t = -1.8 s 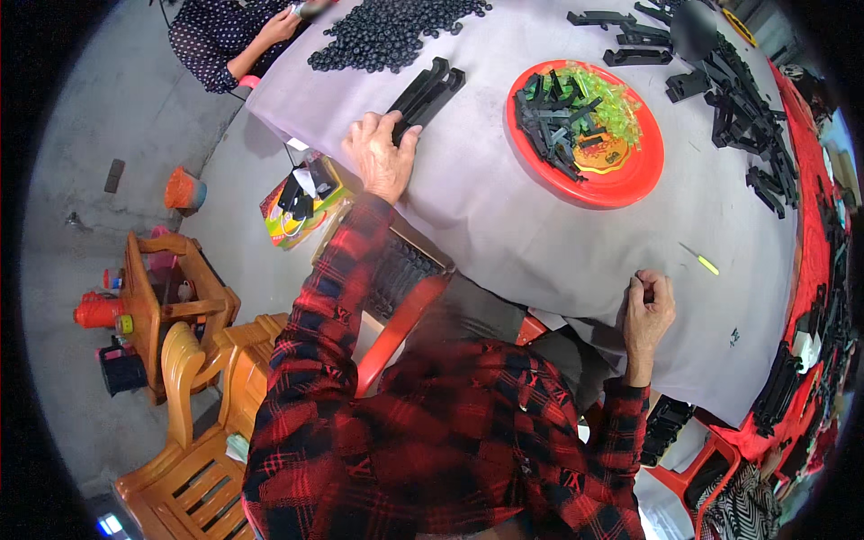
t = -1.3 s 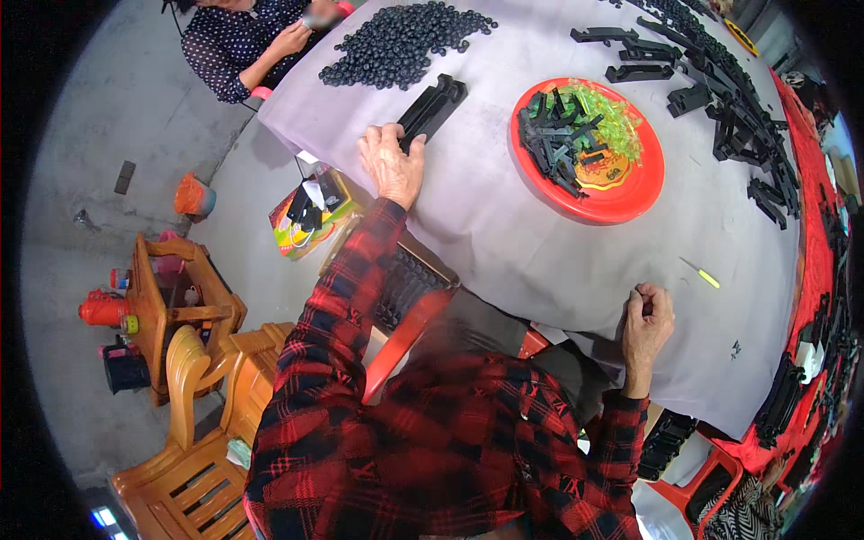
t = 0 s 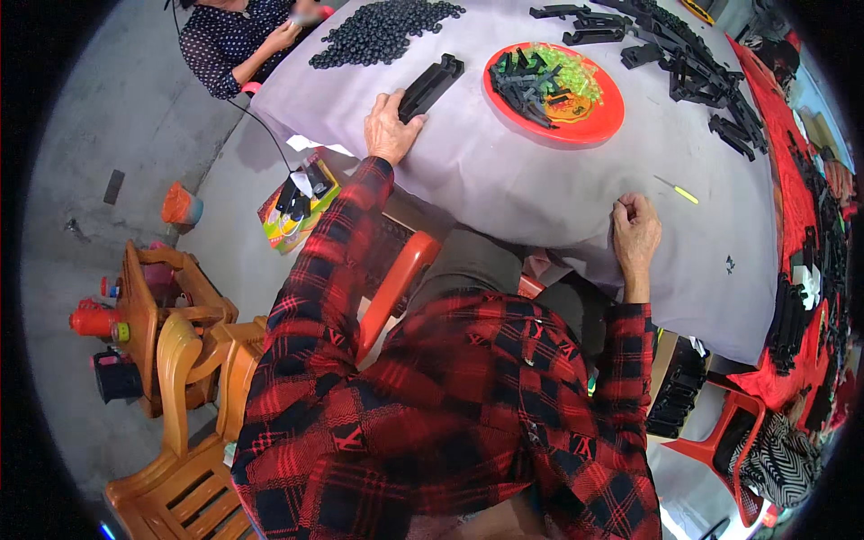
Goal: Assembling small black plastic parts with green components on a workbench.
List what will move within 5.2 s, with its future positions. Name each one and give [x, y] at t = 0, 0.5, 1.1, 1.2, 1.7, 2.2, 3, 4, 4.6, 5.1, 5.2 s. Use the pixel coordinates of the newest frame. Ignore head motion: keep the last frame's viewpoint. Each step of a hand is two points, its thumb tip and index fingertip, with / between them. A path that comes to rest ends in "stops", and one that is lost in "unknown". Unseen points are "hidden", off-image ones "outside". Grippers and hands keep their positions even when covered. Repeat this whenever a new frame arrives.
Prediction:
left hand: [423, 118]/[403, 91] [421, 129]/[397, 99] [424, 133]/[402, 102] [424, 133]/[402, 103] [424, 130]/[394, 98] [416, 125]/[391, 95] [406, 115]/[381, 91] [532, 212]/[533, 184] [583, 219]/[588, 205] [596, 204]/[596, 206] [593, 204]/[590, 206]
right hand: [619, 205]/[622, 204] [621, 205]/[623, 205] [623, 205]/[625, 203] [623, 205]/[625, 203] [623, 206]/[626, 203] [621, 205]/[625, 204] [621, 210]/[623, 208] [593, 204]/[582, 205] [585, 207]/[580, 215] [598, 217]/[593, 222] [595, 220]/[591, 229]

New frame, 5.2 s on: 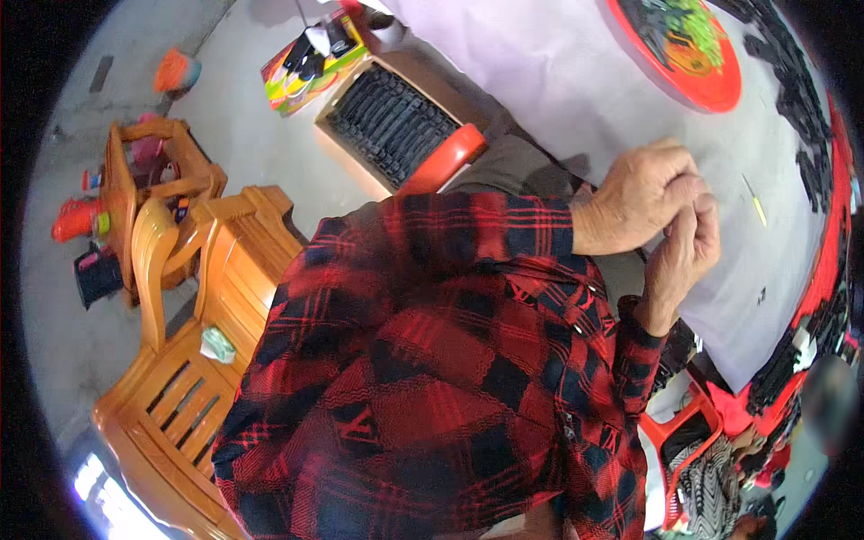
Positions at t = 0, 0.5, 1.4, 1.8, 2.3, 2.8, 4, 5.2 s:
long black slotted plastic housing: [771, 60] [771, 60] [771, 60] [771, 60] [768, 57] [773, 68] [772, 204] [687, 162]
left hand: [698, 189]/[692, 188] [688, 176]/[676, 181] [675, 157]/[675, 148] [636, 130]/[636, 122] [630, 143]/[635, 135] [632, 141]/[635, 133] [628, 132]/[634, 89] [638, 143]/[651, 118]
right hand: [685, 200]/[677, 208] [684, 193]/[679, 205] [684, 196]/[683, 202] [750, 157]/[751, 164] [744, 49]/[766, 68] [753, 62]/[770, 85] [782, 251]/[775, 246] [691, 208]/[710, 192]

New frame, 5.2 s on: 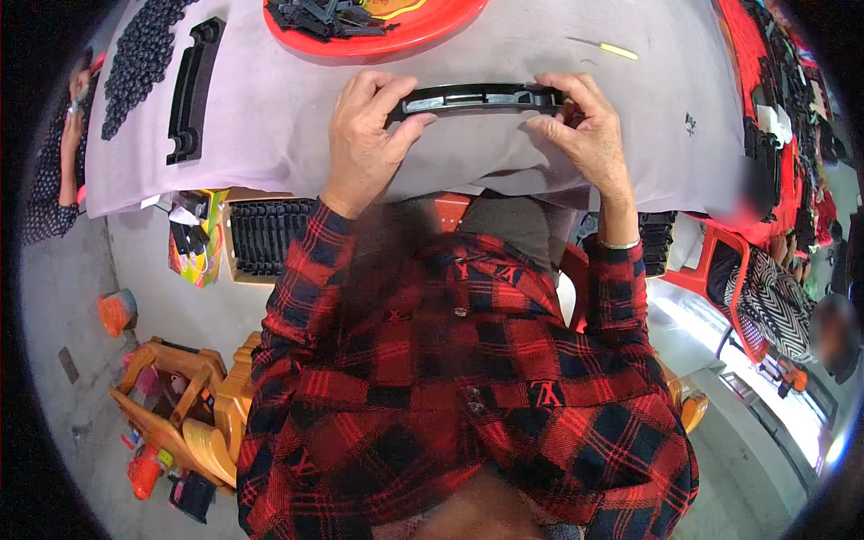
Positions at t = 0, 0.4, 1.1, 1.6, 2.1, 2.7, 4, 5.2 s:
long black slotted plastic housing: [475, 97] [472, 98] [470, 102] [463, 103] [466, 101] [458, 102] [462, 106] [518, 106]
small translucent green vial: hidden hidden hidden outside [502, 18] [502, 94] [551, 104] [600, 142]
left hand: [426, 117]/[415, 85] [430, 117]/[421, 82] [434, 124]/[429, 91] [442, 125]/[434, 91] [442, 118]/[436, 84] [438, 121]/[435, 85] [439, 128]/[434, 95] [502, 83]/[540, 79]
right hand: [534, 116]/[541, 81] [544, 117]/[549, 92] outside outside [522, 24]/[519, 18] [532, 103]/[519, 90] [575, 120]/[563, 105] [605, 154]/[606, 145]

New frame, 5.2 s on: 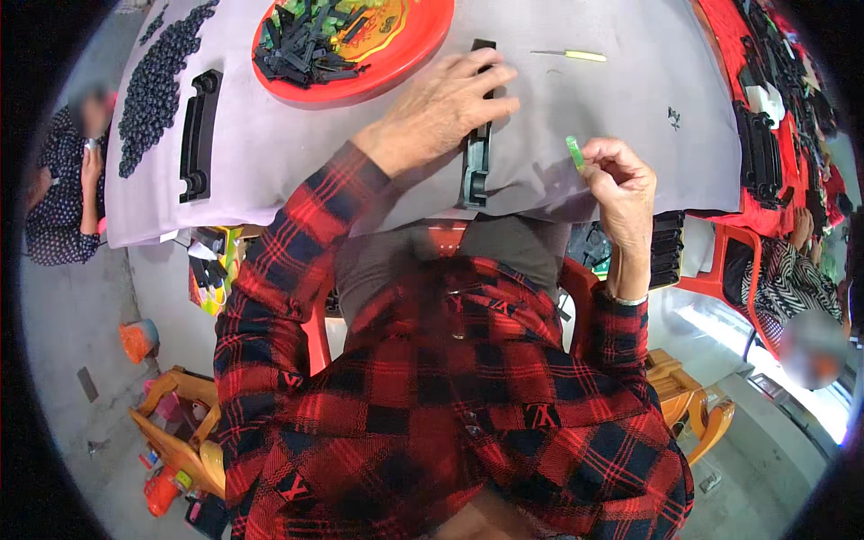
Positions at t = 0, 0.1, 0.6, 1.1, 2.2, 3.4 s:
long black slotted plastic housing: [478, 130] [477, 130] [471, 135] [447, 148] [452, 149] [461, 149]
small translucent green vial: [575, 153] [578, 156] [533, 133] [454, 142] [455, 151] [459, 153]
left hand: [473, 110]/[507, 100] [469, 110]/[499, 106] [460, 154]/[458, 124] [442, 167]/[445, 118] [440, 175]/[433, 139] [439, 177]/[437, 160]
right hand: [582, 164]/[581, 154] [585, 169]/[584, 160] [557, 150]/[548, 133] [484, 140]/[470, 129] [496, 130]/[496, 117] [478, 169]/[479, 147]

